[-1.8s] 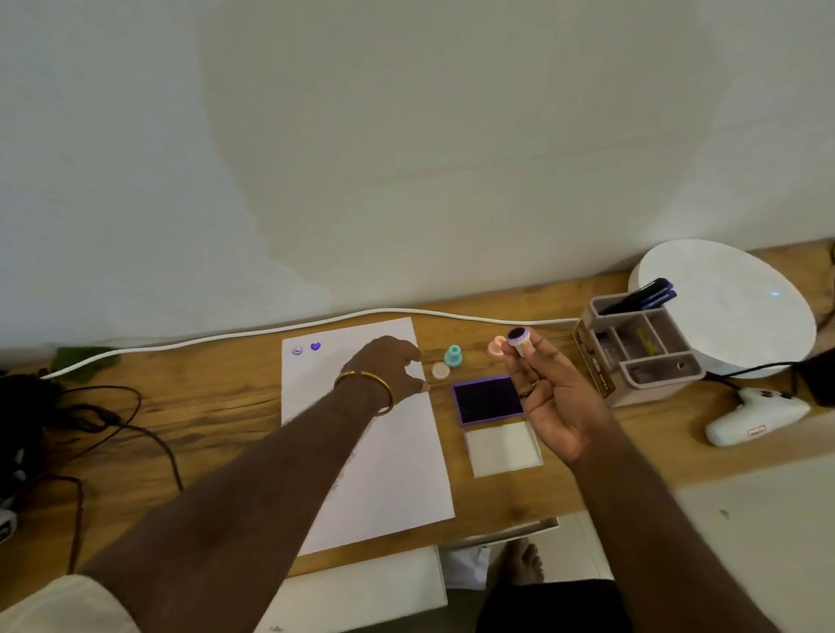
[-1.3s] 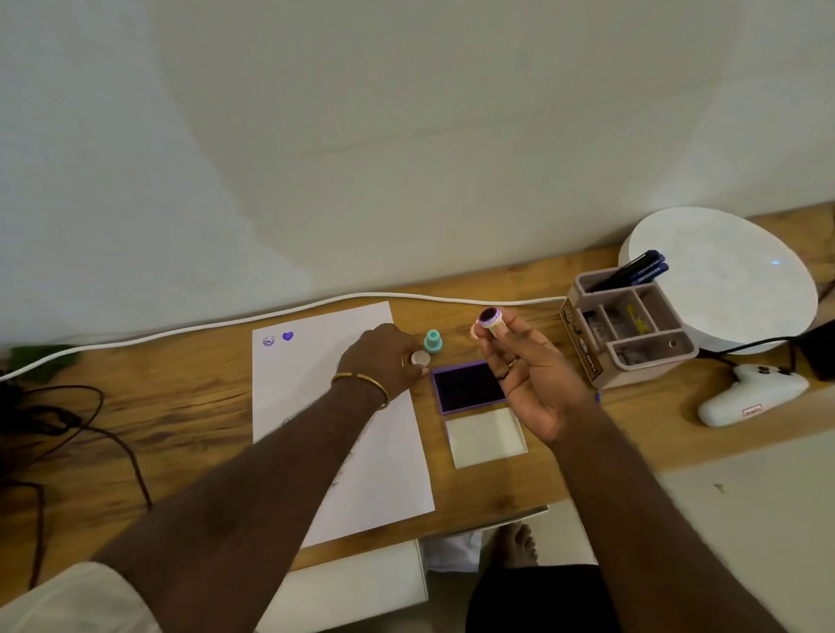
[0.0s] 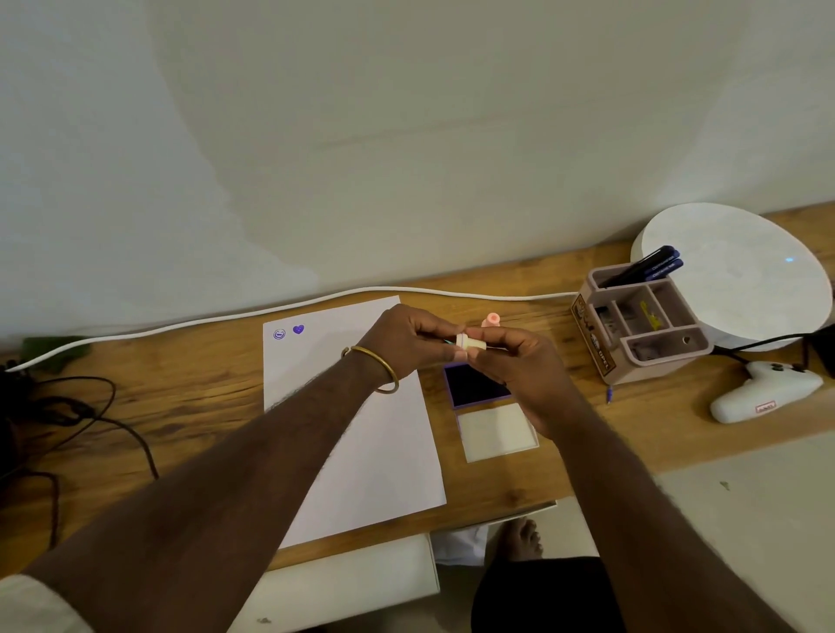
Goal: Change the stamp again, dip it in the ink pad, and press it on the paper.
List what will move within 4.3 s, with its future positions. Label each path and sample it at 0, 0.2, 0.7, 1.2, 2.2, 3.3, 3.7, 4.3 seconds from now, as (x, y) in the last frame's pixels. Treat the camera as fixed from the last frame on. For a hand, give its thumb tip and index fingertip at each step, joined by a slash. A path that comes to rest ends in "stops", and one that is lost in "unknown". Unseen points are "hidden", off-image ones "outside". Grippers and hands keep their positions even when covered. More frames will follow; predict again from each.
pink stamp: (492, 320) (492, 320) (491, 323) (490, 325) (474, 325) (488, 327) (491, 330) (499, 322)
pink stamp cap: hidden hidden hidden hidden (463, 323) hidden hidden (444, 354)
left hand: (463, 352)/(463, 330) (465, 352)/(467, 329) (438, 359)/(433, 319) (435, 357)/(431, 318) (473, 328)/(469, 311) (490, 332)/(485, 308) (491, 329)/(491, 312) (456, 365)/(448, 338)
right hand: (470, 349)/(465, 332) (470, 348)/(468, 331) (474, 339)/(456, 298) (494, 328)/(474, 289) (475, 322)/(464, 320) (488, 332)/(476, 309) (493, 337)/(479, 314) (508, 329)/(492, 313)

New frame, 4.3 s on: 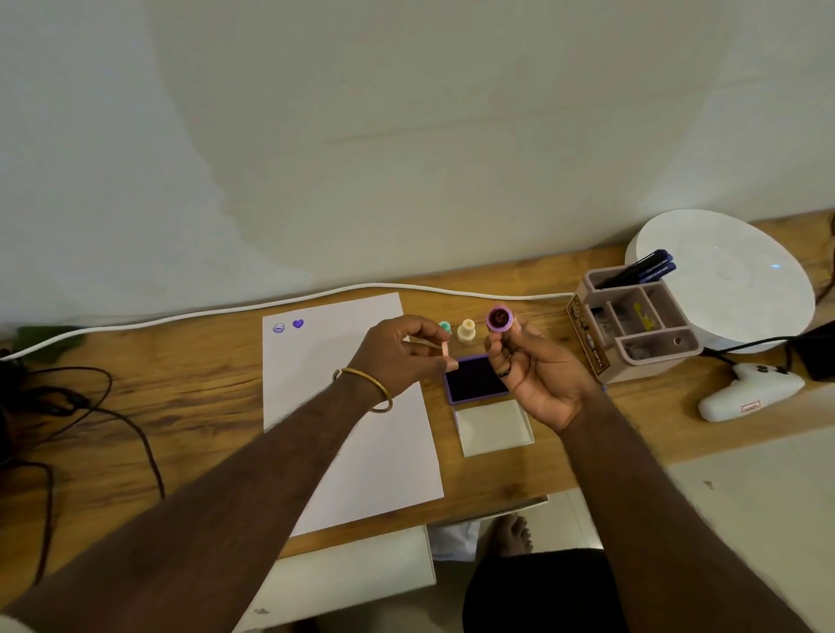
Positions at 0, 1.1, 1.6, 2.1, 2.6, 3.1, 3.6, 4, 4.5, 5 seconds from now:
pink stamp: (500, 320) (480, 369) (476, 374) (475, 374) (475, 376) (474, 375) (476, 331) (353, 310) (312, 308) (309, 313)
pink stamp cap: (445, 350) (434, 374) hidden hidden hidden hidden hidden (434, 377) stops
left hand: (456, 361)/(449, 335) (436, 375)/(433, 353) (465, 393)/(459, 365) (463, 394)/(460, 360) (463, 395)/(459, 359) (462, 389)/(457, 362) (457, 390)/(455, 350) (297, 361)/(263, 322) (287, 368)/(261, 320) (291, 371)/(267, 325)
right hand: (508, 327)/(493, 311) (471, 365)/(475, 359) (473, 386)/(474, 361) (472, 387)/(472, 363) (472, 384)/(471, 362) (471, 377)/(471, 362) (487, 329)/(469, 329) (356, 304)/(351, 310) (304, 307)/(315, 302) (302, 311)/(310, 303)

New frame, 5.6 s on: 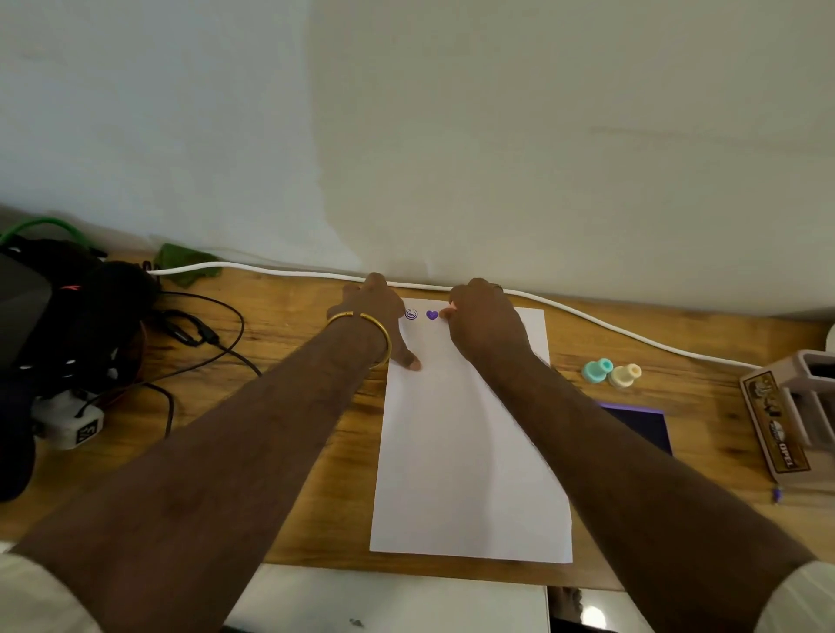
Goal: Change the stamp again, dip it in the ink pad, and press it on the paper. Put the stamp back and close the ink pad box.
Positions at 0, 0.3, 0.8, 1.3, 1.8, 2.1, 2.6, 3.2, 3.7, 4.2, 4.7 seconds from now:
pink stamp: (450, 308) (450, 308) (450, 309) (449, 310) (463, 290) (472, 277) (495, 284) (610, 345) (691, 378) (674, 389) (672, 386)
pink stamp cap: (572, 415) (572, 415) (572, 415) (572, 415) (572, 415) (572, 415) (572, 415) (572, 415) (572, 410) (619, 368) (649, 385)
left hand: (422, 369)/(394, 311) (421, 369)/(393, 311) (423, 369)/(393, 312) (422, 370)/(393, 312) (421, 368)/(391, 310) (424, 372)/(393, 312) (425, 368)/(396, 303) (546, 397)/(526, 351) (599, 418)/(581, 407) (641, 370)/(634, 361) (677, 389)/(659, 363)
right hand: (450, 304)/(454, 299) (447, 307)/(453, 301) (449, 306)/(453, 303) (446, 310)/(453, 299) (447, 307)/(453, 298) (464, 275)/(470, 280) (487, 280)/(489, 287) (625, 345)/(612, 338) (711, 379)/(688, 373) (691, 397)/(673, 380) (685, 394)/(665, 374)

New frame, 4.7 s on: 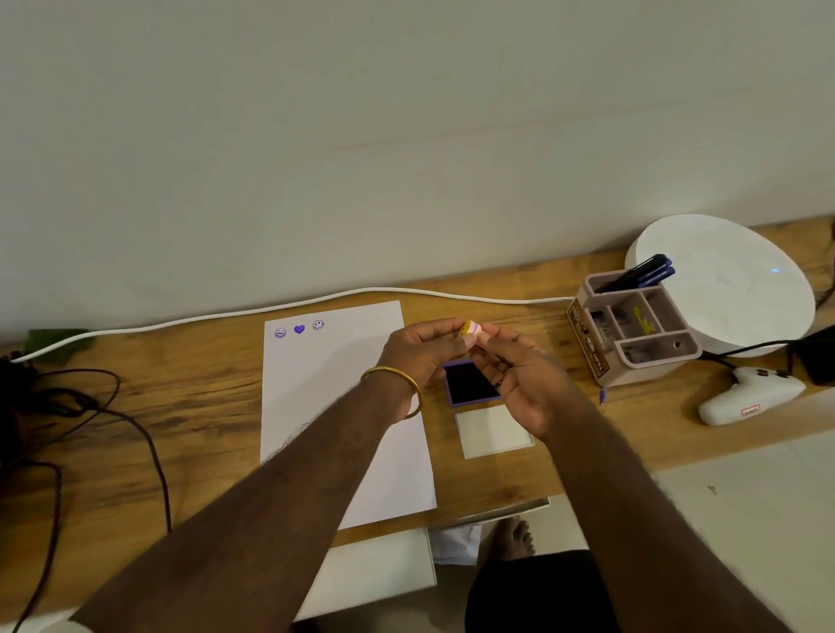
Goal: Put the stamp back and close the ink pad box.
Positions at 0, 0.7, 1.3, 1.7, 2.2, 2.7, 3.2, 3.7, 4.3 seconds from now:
pink stamp: (478, 333) (495, 325) (488, 329) stops
pink stamp cap: (468, 337) (483, 325) hidden hidden hidden hidden hidden hidden hidden
white ink pad lid: (494, 429) (494, 429) (494, 429) (494, 429) (488, 428) (478, 366) (474, 374) stops
left hand: (472, 335)/(465, 318) (487, 356)/(467, 324) (468, 383)/(453, 357) (472, 447)/(464, 404) (473, 453)/(458, 433) (455, 366)/(443, 360) (456, 374)/(439, 367) stops
right hand: (483, 337)/(475, 325) (488, 326)/(496, 315) (481, 331)/(483, 308) (511, 376)/(521, 379) (534, 446)/(518, 417) (514, 370)/(521, 357) (507, 374)/(509, 364) stops

